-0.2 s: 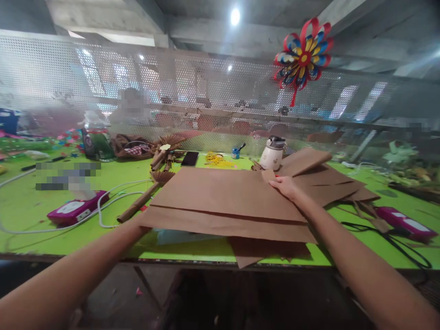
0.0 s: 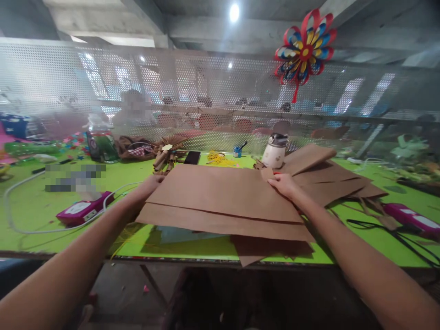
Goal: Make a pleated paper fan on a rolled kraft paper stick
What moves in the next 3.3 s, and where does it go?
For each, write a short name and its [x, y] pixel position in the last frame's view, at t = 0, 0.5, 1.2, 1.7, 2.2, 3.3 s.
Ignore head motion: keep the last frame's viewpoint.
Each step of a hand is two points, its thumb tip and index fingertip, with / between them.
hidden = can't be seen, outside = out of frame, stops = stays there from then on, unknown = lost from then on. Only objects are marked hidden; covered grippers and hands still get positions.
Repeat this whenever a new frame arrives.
large brown kraft paper sheet: [220, 196] [231, 209] [228, 213] [232, 211] [229, 191] [233, 191]
right hand: [268, 181]/[269, 186] [270, 183]/[271, 178] [279, 235]/[257, 222] unknown

